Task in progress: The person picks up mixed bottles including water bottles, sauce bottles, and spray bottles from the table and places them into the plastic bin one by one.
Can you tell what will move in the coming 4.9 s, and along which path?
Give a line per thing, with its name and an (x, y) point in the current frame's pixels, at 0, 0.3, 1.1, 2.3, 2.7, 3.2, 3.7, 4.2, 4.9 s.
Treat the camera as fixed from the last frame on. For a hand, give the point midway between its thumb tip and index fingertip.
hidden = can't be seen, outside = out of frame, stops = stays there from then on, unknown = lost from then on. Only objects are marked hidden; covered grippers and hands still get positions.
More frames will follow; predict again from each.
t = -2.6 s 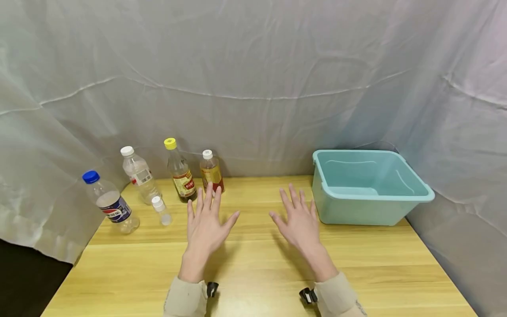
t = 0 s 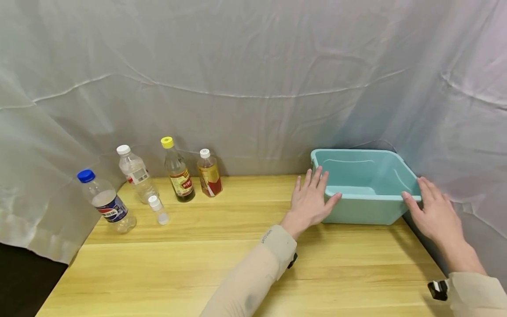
light blue plastic bin: (365, 188) (364, 188) (339, 188) (282, 192) (269, 195) (258, 198) stops
right hand: (414, 186) (414, 186) (386, 187) (328, 194) (315, 199) (308, 199) (305, 189) stops

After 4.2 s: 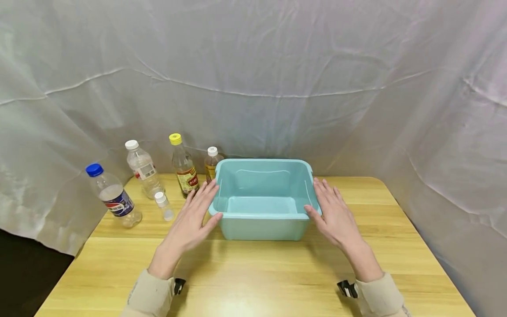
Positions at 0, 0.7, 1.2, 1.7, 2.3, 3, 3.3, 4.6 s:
small clear bottle with white cap: (164, 206) (164, 206) (164, 206) (165, 206) (166, 207) (165, 206) (166, 206) (181, 178)
left hand: (222, 199) (182, 189) (162, 189) (162, 193) (162, 197) (162, 197) (162, 196) (176, 170)

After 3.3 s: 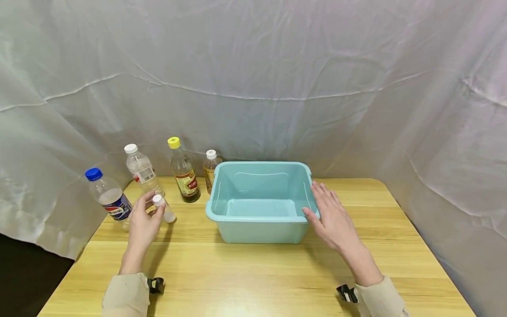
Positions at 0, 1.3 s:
small clear bottle with white cap: (165, 209) (178, 182)
left hand: (161, 199) (173, 173)

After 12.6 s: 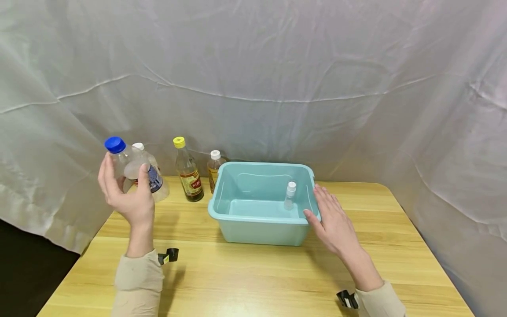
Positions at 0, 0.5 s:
Pepsi bottle with blue cap: (139, 171) (163, 161)
left hand: (128, 160) (154, 152)

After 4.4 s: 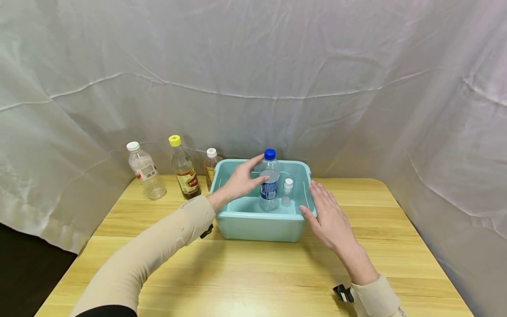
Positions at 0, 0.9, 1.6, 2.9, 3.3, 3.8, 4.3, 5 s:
left hand: (269, 165) (259, 151) (211, 140) (179, 159) (183, 160) (184, 160) (184, 163) (175, 161)

